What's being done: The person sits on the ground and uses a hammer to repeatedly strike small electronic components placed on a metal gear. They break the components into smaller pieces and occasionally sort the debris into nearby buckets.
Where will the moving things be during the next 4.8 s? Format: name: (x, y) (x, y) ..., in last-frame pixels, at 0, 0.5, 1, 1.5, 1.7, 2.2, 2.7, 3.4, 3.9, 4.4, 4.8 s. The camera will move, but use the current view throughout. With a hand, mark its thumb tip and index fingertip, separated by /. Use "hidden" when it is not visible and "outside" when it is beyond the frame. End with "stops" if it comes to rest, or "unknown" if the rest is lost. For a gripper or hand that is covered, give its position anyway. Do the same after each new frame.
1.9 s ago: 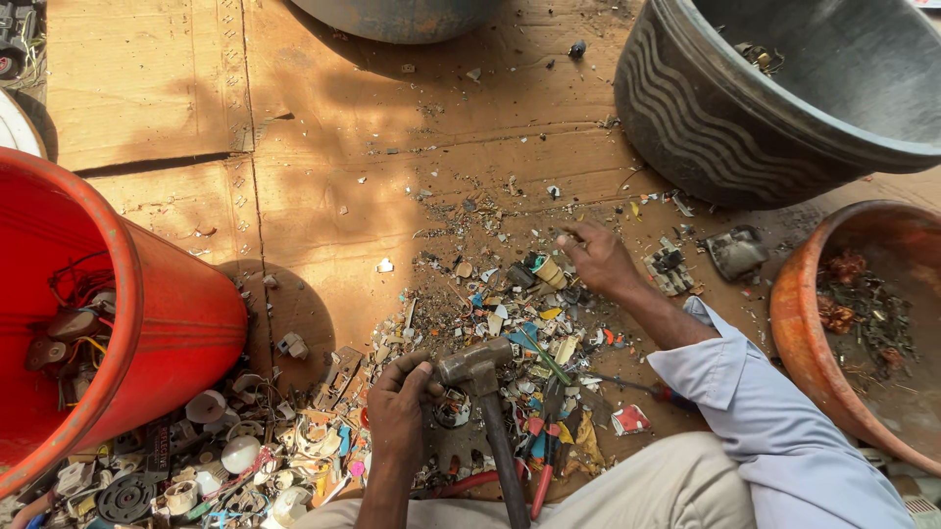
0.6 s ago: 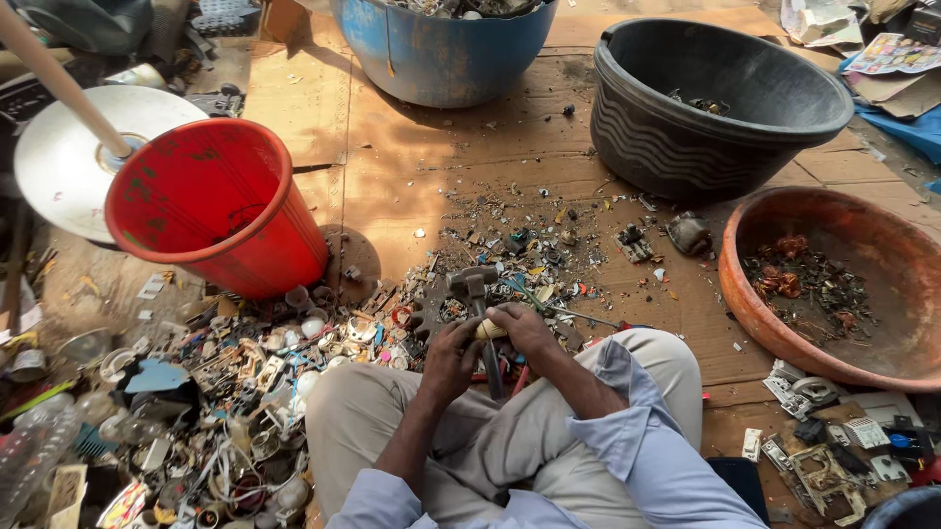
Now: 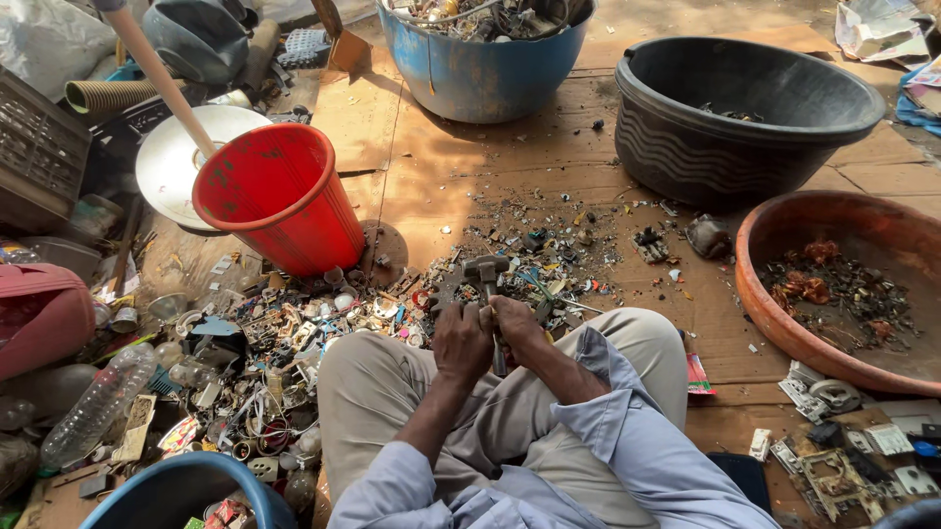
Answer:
cream cylindrical bulb socket: (487, 314) (481, 304) (476, 295) (480, 297) (474, 296) (480, 300) (489, 292) (489, 297) (490, 301) (455, 326) (455, 301)
small red round socket insert: hidden hidden hidden hidden hidden hidden hidden hidden hidden (563, 253) (512, 278)
left hand: (486, 306)/(477, 313) (488, 295)/(488, 320) (459, 276)/(467, 304) (466, 278)/(470, 308) (460, 272)/(468, 301) (464, 275)/(469, 314) (478, 279)/(488, 296) (501, 313)/(486, 307) (498, 304)/(485, 313) (460, 315)/(471, 328) (468, 311)/(469, 296)
right hand: (495, 294)/(487, 315) (498, 292)/(499, 313) (473, 279)/(479, 298) (479, 292)/(481, 303) (476, 300)/(474, 288) (475, 301)/(476, 286) (493, 296)/(489, 286) (503, 303)/(500, 299) (493, 280)/(494, 278) (568, 246)/(560, 239) (491, 288)/(503, 282)

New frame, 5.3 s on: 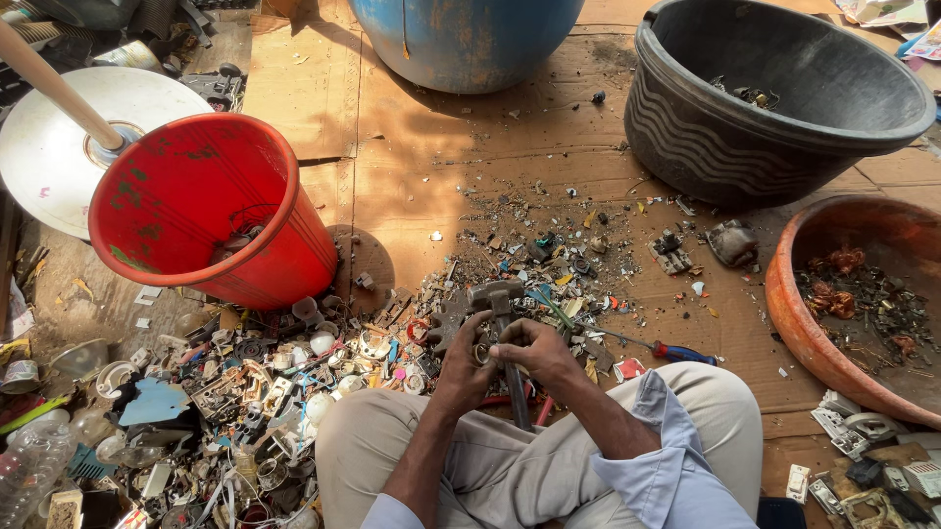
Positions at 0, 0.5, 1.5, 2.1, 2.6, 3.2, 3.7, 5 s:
steel hammer with dark handle: (509, 339) (509, 339) (509, 339) (509, 339) (509, 339) (510, 343) (478, 330) (469, 379)
cream cylindrical bulb socket: (485, 353) (489, 353) (499, 345) (497, 332) (449, 330) (449, 332) (446, 335) hidden
left hand: (494, 357)/(488, 312) (494, 358)/(489, 342) (499, 353)/(495, 328) (485, 340)/(485, 333) (433, 349)/(435, 352) (430, 340)/(425, 343) (429, 338)/(424, 342) (550, 340)/(542, 332)
right hand: (497, 350)/(501, 346) (493, 358)/(497, 344) (502, 345)/(500, 334) (511, 333)/(503, 324) (518, 333)/(532, 315) (499, 346)/(506, 336) (489, 351)/(491, 319) (471, 404)/(472, 394)

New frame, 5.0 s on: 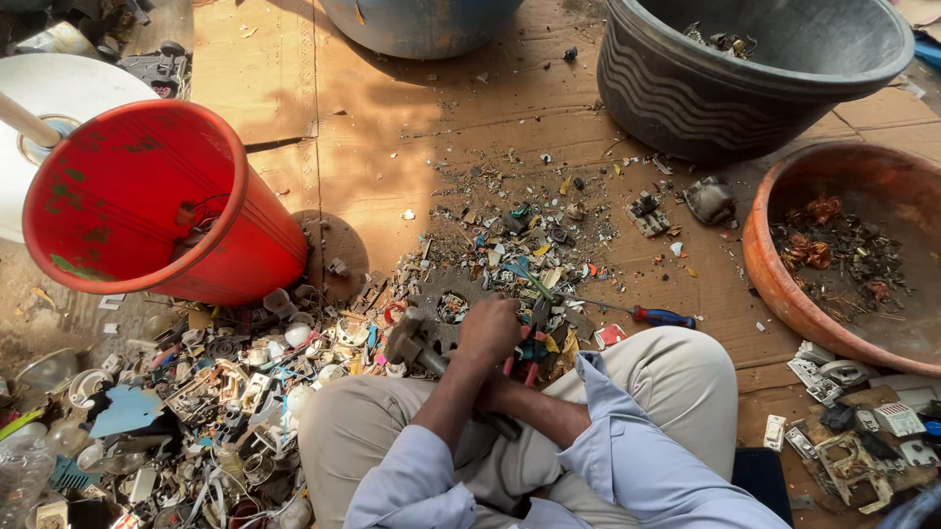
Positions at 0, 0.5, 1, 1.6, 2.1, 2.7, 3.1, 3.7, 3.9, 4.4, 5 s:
steel hammer with dark handle: (438, 366) (416, 362) (443, 380) (481, 314) (461, 316) (468, 320) (521, 305) (459, 308) (493, 291) (473, 298) (448, 319)
cream cylindrical bulb socket: hidden (480, 319) (412, 333) (381, 307) (418, 315) (419, 316) (421, 317) (418, 314) (423, 327) (421, 319) (422, 319)
left hand: (521, 320)/(513, 312) (486, 336)/(473, 315) (423, 338)/(397, 313) (395, 316)/(375, 297) (425, 329)/(412, 308) (426, 333)/(413, 311) (426, 331)/(408, 310) (428, 332)/(414, 307) (428, 331)/(412, 307) (429, 326)/(406, 300) (435, 327)/(412, 310)
right hand: (447, 388)/(448, 378) (456, 388)/(455, 382) (454, 393)/(451, 374) (476, 343)/(485, 344) (461, 342)/(474, 325) (453, 331)/(463, 320) (488, 324)/(490, 331) (453, 335)/(473, 332) (482, 310)/(493, 309) (466, 325)/(479, 327) (448, 338)/(467, 338)

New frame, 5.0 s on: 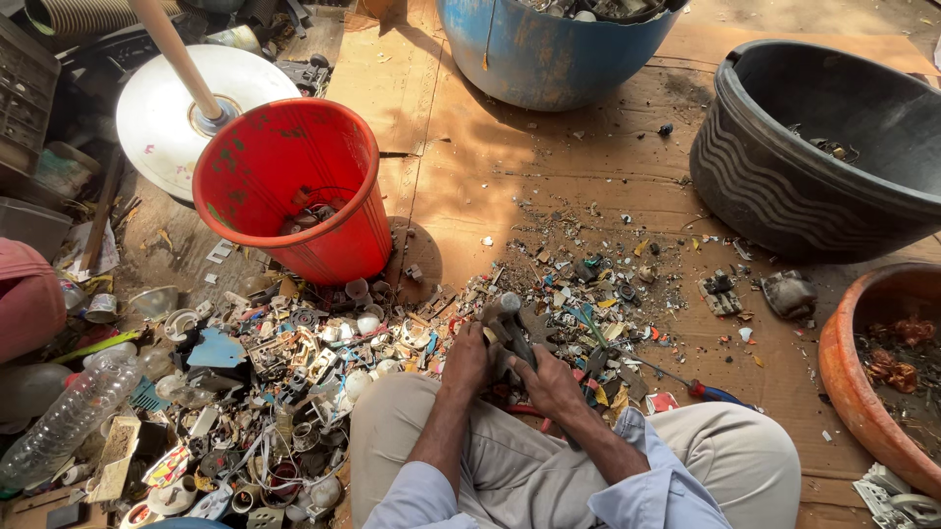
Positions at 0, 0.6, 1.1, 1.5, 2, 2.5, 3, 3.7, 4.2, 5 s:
steel hammer with dark handle: (519, 339) (559, 308) (554, 337) (564, 340) (572, 330) stops
cream cylindrical bulb socket: (488, 335) (490, 321) (489, 337) (492, 329) (509, 347) (508, 348) (516, 349) (526, 339) (534, 348) (525, 395)
small red round socket insert: hidden hidden hidden (492, 327) (515, 349) (513, 348) hidden hidden (504, 329) (488, 323)
left hand: (499, 346)/(481, 324) (496, 342)/(477, 332) (496, 336)/(480, 325) (500, 342)/(493, 316) (515, 361)/(517, 336) (515, 356)/(511, 332) (519, 363)/(518, 335) (522, 350)/(517, 327) (496, 332)/(494, 329) (493, 339)/(498, 333)
right hand: (514, 357)/(530, 363) (545, 344)/(556, 352) (545, 337)/(551, 352) (550, 355)/(571, 349) (514, 351)/(514, 335) (517, 350)/(514, 335) (522, 351)/(518, 341) (539, 336)/(524, 328) (551, 335)/(534, 342) (528, 344)/(523, 333)

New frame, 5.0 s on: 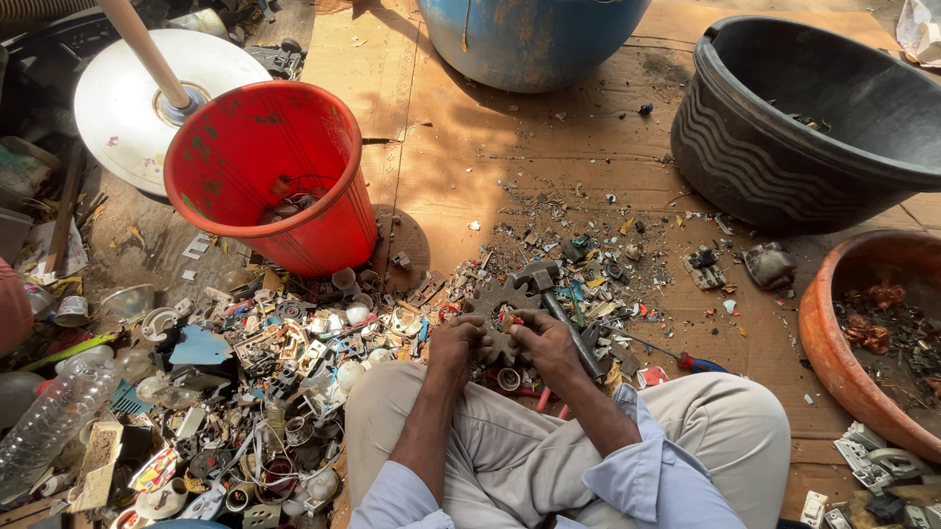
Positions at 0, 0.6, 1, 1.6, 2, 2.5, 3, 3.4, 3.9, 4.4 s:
small red round socket insert: (472, 310) (460, 306) (479, 313) (509, 323) (506, 323) (498, 336) (491, 349) hidden hidden hidden
left hand: (478, 326)/(482, 319) (454, 308)/(457, 308) (461, 313)/(462, 317) (507, 328)/(510, 313) (503, 326)/(509, 317) (503, 326)/(507, 312) (498, 325)/(511, 312) (511, 340)/(531, 312) (511, 350)/(534, 312) (474, 313)/(473, 301)
right hand: (513, 328)/(507, 318) (539, 309)/(537, 303) (512, 319)/(509, 310) (520, 320)/(511, 316) (514, 325)/(508, 318) (517, 318)/(509, 316) (538, 315)/(531, 313) (523, 337)/(528, 332) (525, 330)/(521, 329) (871, 270)/(879, 278)

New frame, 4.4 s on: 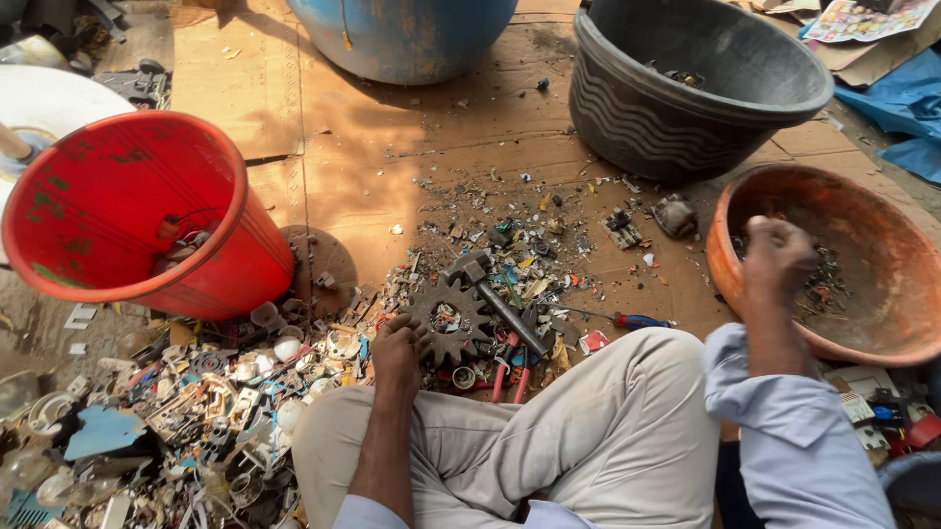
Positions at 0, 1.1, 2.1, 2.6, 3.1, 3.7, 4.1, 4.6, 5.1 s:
steel hammer with dark handle: (497, 300) (497, 300) (491, 305) (491, 292) (457, 332) (455, 331) (456, 332) (464, 321) (473, 348)
left hand: (413, 327)/(409, 314) (412, 321)/(417, 334) (415, 329)/(413, 323) (409, 335)/(406, 324) (414, 335)/(411, 331) (420, 334)/(415, 333) (421, 336)/(415, 333) (424, 334)/(416, 331) (411, 326)/(410, 325)
right hand: (756, 217)/(763, 222) (443, 320)/(450, 319) (504, 327)/(507, 315) (487, 310)/(502, 316) (462, 357)/(484, 361) (461, 355)/(481, 357) (462, 356)/(479, 354) (469, 343)/(486, 351) (461, 368)/(475, 377)

